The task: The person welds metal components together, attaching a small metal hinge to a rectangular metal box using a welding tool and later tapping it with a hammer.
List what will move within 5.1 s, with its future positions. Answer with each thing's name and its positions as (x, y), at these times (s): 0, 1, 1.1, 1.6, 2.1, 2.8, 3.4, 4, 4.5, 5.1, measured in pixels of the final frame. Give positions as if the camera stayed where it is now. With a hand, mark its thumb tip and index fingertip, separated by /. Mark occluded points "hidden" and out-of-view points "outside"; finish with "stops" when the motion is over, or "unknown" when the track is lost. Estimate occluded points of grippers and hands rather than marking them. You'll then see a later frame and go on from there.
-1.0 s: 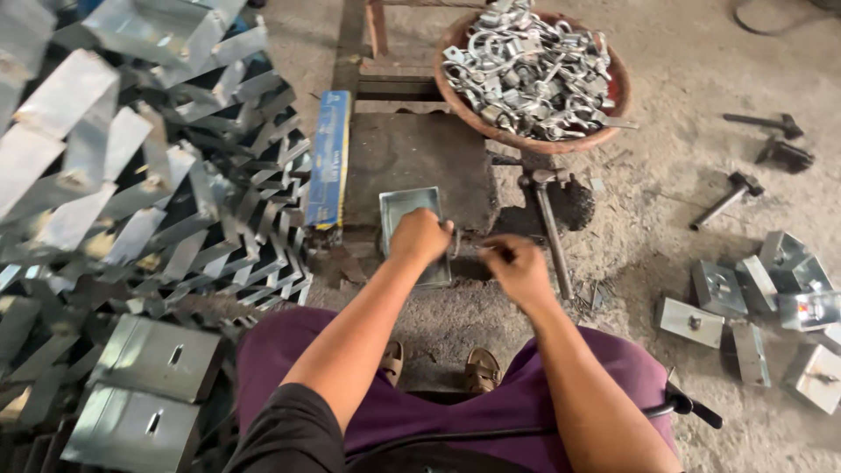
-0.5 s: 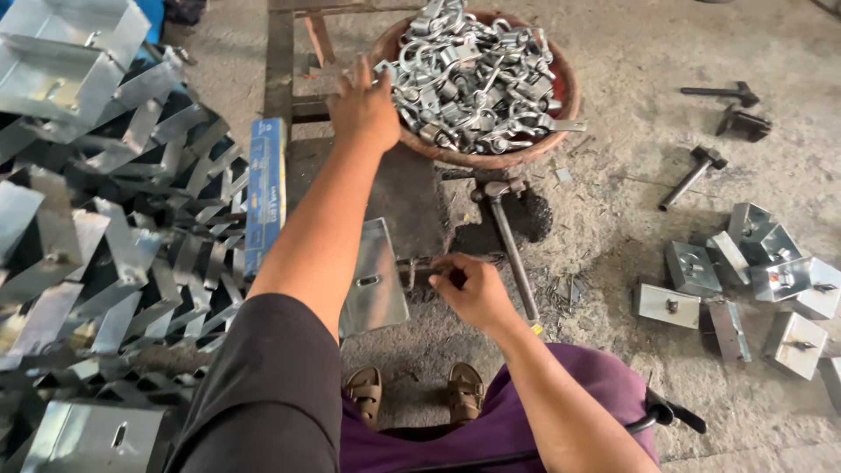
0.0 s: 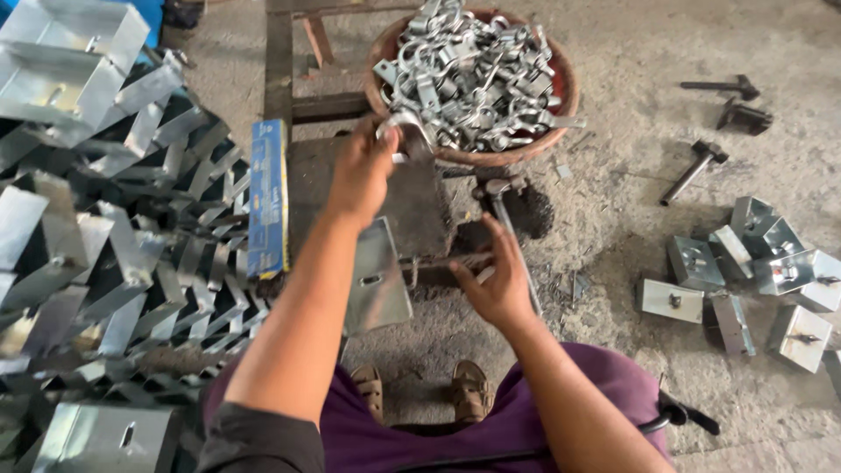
rectangular metal box: (374, 279) (374, 279) (374, 279) (387, 261) (389, 258) (340, 217) (364, 226) (361, 220) (358, 218) (354, 214)
small metal hinge with ring: (407, 135) (378, 244) (377, 247) (380, 243) (385, 243) (325, 185) (360, 209) (358, 206) (354, 205) (349, 203)
steel-handled hammer: (505, 229) (483, 221) (467, 217) (408, 283) (438, 287) (490, 226) (500, 246) stops
black welding electrode holder: (687, 415) (687, 415) (687, 415) (687, 415) (687, 415) (687, 415) (687, 415) (687, 415) (667, 410) (541, 275)
left hand: (393, 134)/(400, 133) (374, 220)/(372, 213) (371, 226)/(367, 215) (367, 219)/(363, 218) (363, 220)/(358, 217) (348, 249)/(341, 243) (356, 211)/(354, 202) (353, 206)/(354, 198) (351, 205)/(349, 197) (341, 200)/(338, 196)
right hand: (456, 265)/(487, 216) (495, 264)/(505, 269) (486, 267)/(495, 266) (451, 327)/(455, 302) (472, 335)/(474, 309) (530, 259)/(538, 240) (549, 274)/(567, 246) (702, 380)/(705, 387) (699, 364)/(674, 361) (614, 231)/(569, 242)

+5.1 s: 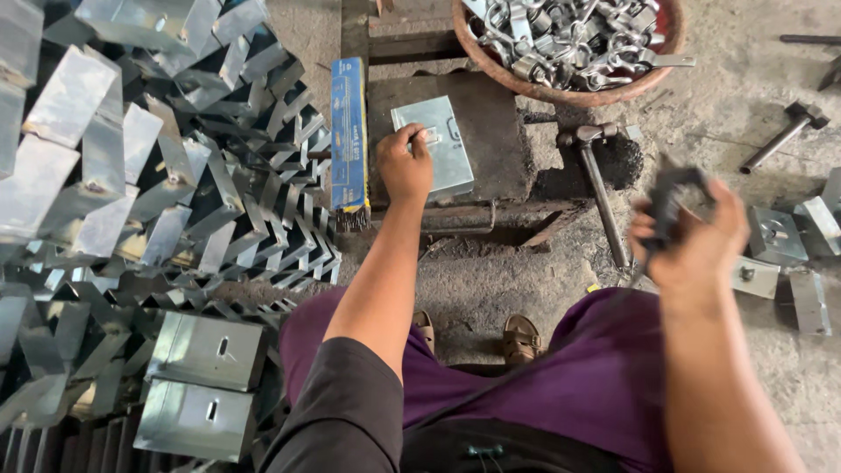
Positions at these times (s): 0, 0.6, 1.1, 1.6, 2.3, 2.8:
rectangular metal box: (435, 147) (428, 152) (425, 151) (425, 150) (420, 153) (417, 153)
black welding electrode holder: (670, 204) (498, 171) (485, 175) (484, 176) (481, 182) (491, 175)
right hand: (716, 184)/(656, 195) (477, 197)/(494, 173) (456, 207)/(481, 180) (455, 208)/(479, 181) (449, 210)/(471, 174) (457, 200)/(480, 170)

